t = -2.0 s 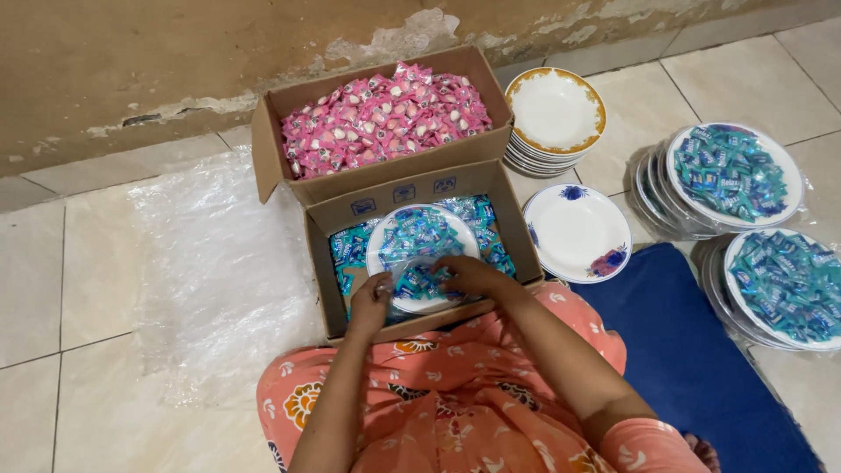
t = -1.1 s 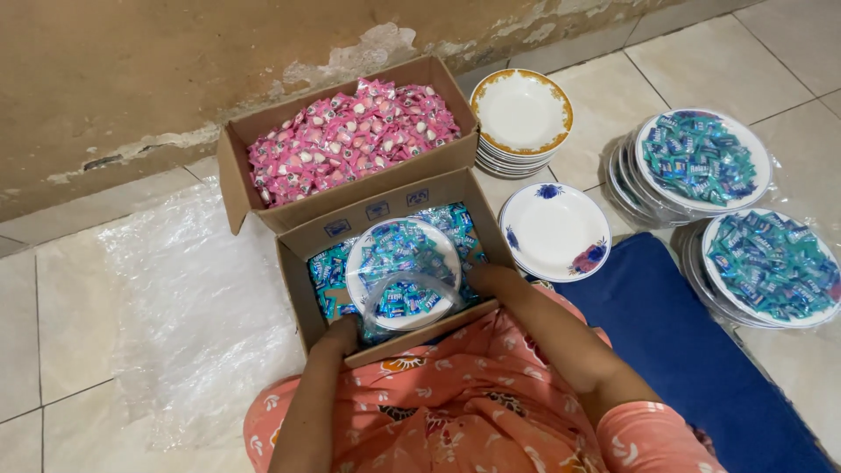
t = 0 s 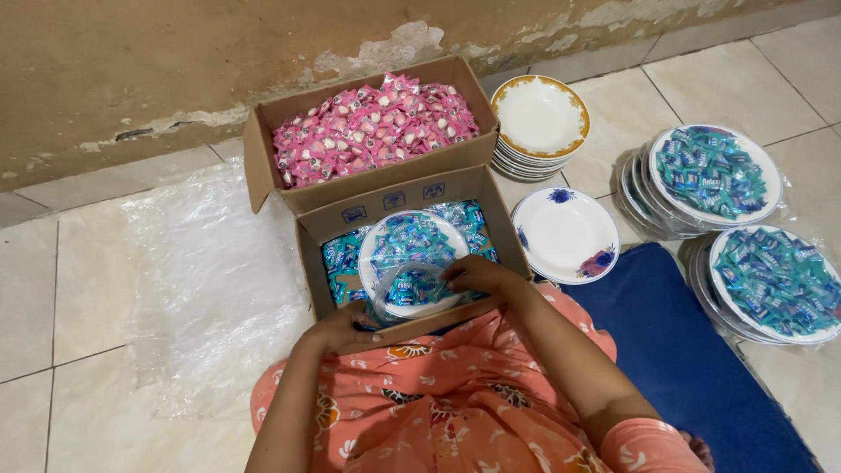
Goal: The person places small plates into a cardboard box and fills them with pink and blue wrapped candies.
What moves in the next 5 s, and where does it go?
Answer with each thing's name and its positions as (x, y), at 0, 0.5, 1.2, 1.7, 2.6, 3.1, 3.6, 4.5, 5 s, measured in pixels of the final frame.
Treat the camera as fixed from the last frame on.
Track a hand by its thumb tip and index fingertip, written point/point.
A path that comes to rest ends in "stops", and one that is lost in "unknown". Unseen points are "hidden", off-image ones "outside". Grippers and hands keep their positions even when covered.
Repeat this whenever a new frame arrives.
left hand: (381, 334)/(376, 321) (401, 307)/(410, 298) (367, 313)/(362, 285) (371, 338)/(369, 316) (399, 298)/(404, 289) (387, 303)/(392, 283) (381, 311)/(386, 301) (374, 325)/(360, 296) (371, 332)/(374, 328)
right hand: (449, 287)/(442, 276) (449, 264)/(440, 253) (481, 294)/(482, 288) (489, 281)/(490, 282) (448, 283)/(440, 271) (427, 309)/(421, 311) (410, 302)/(396, 285) (470, 276)/(467, 259) (476, 289)/(467, 272)

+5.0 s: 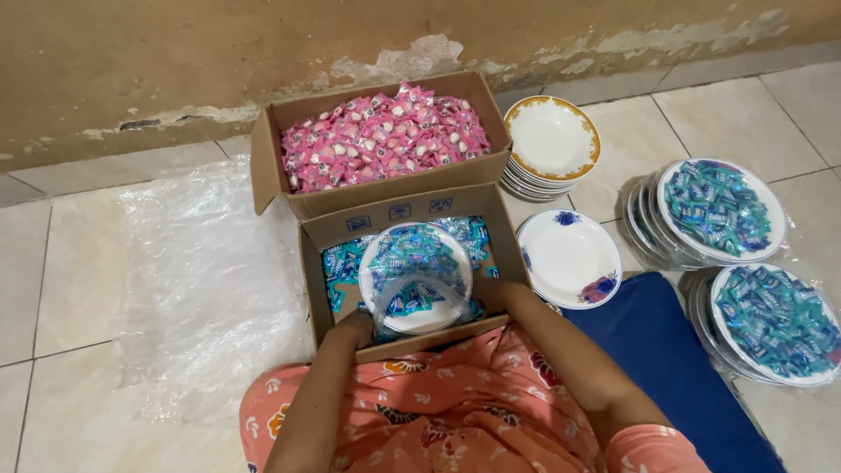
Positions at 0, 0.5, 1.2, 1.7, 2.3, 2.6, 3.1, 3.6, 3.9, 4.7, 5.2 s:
left hand: (369, 341)/(371, 338) (356, 321)/(356, 321) (406, 310)/(409, 300) (402, 310)/(412, 299) (375, 300)/(379, 281) (375, 330)/(362, 299) (370, 341)/(359, 328) (358, 325)/(357, 324) (383, 299)/(390, 296) (360, 295)/(363, 283) (376, 337)/(371, 325)
right hand: (478, 305)/(469, 287) (483, 294)/(479, 284) (476, 283)/(476, 281) (466, 288)/(465, 281) (467, 271)/(460, 262) (481, 309)/(478, 294) (481, 292)/(480, 287) (487, 282)/(484, 279) (481, 286)/(481, 280) (441, 299)/(434, 291) (484, 317)/(482, 307)

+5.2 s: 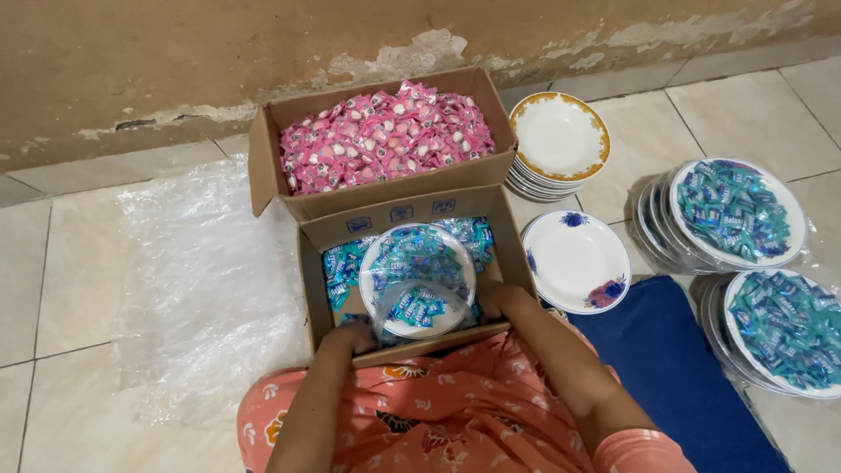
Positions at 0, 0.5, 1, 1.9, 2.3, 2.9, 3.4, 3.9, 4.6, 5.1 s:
left hand: (376, 336)/(371, 323) (365, 340)/(371, 332) (357, 335)/(364, 333) (411, 314)/(416, 297) (410, 320)/(416, 307) (367, 339)/(352, 301) (368, 342)/(369, 311) (363, 342)/(372, 317) (411, 313)/(412, 296) (415, 306)/(415, 280)
right hand: (486, 318)/(484, 307) (478, 295)/(486, 294) (491, 283)/(483, 273) (441, 297)/(432, 287) (468, 290)/(460, 294) (478, 281)/(476, 275) (484, 312)/(491, 305) (491, 317)/(491, 298) (452, 303)/(437, 295) (442, 298)/(428, 283)

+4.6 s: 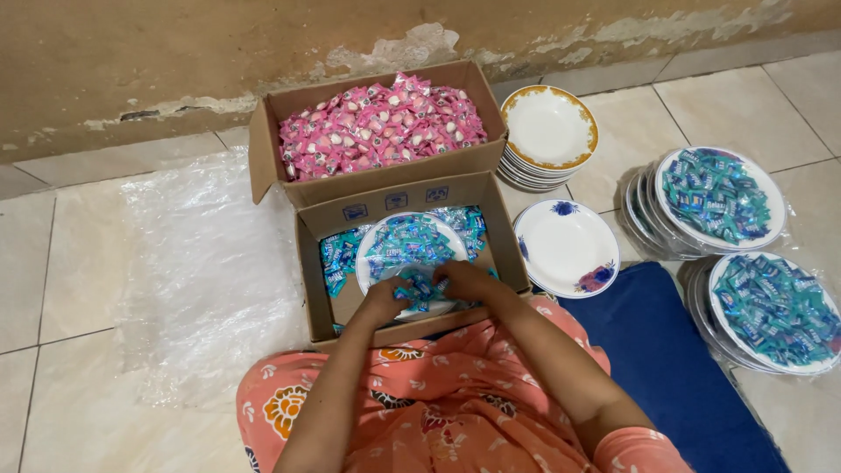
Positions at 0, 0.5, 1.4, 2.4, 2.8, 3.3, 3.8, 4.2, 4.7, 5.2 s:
white plate of blue candies: (410, 264) (410, 264) (410, 264) (410, 264) (410, 264) (412, 267) (420, 269) (421, 274) (423, 279) (426, 284)
clear plastic bag: (411, 269) (412, 269) (417, 275) (410, 273) (415, 273) (415, 274) (418, 282) (423, 296) (424, 304) (428, 311)
left hand: (407, 302)/(409, 287) (411, 294)/(411, 271) (372, 327)/(367, 323) (377, 317)/(385, 312) (389, 303)/(390, 283) (372, 308)/(374, 297) (352, 308)/(358, 304) (362, 343)/(361, 325) (365, 352)/(362, 333) (362, 365)/(369, 361)
right hand: (447, 292)/(433, 285) (437, 287)/(424, 272) (470, 313)/(473, 291) (435, 290)/(427, 280) (452, 283)/(443, 275) (459, 294)/(453, 283) (478, 282)/(476, 274) (495, 315)/(485, 301) (492, 316)/(482, 307) (508, 319)/(506, 314)

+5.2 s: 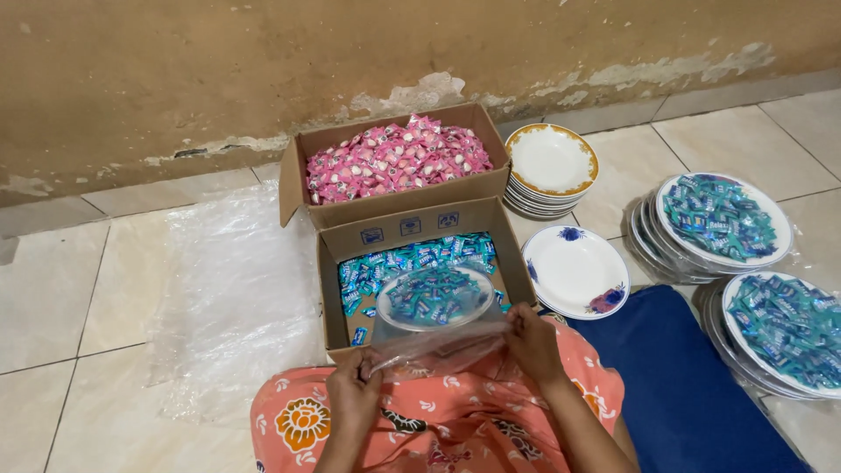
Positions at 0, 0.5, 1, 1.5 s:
clear plastic bag: (436, 322) (444, 326) (438, 331) (454, 328)
left hand: (373, 371)/(380, 367) (376, 386)/(388, 379) (398, 398)/(408, 389) (395, 305)/(380, 309)
right hand: (514, 333)/(512, 327) (536, 336)/(527, 323) (498, 362)/(474, 347) (544, 342)/(527, 324)

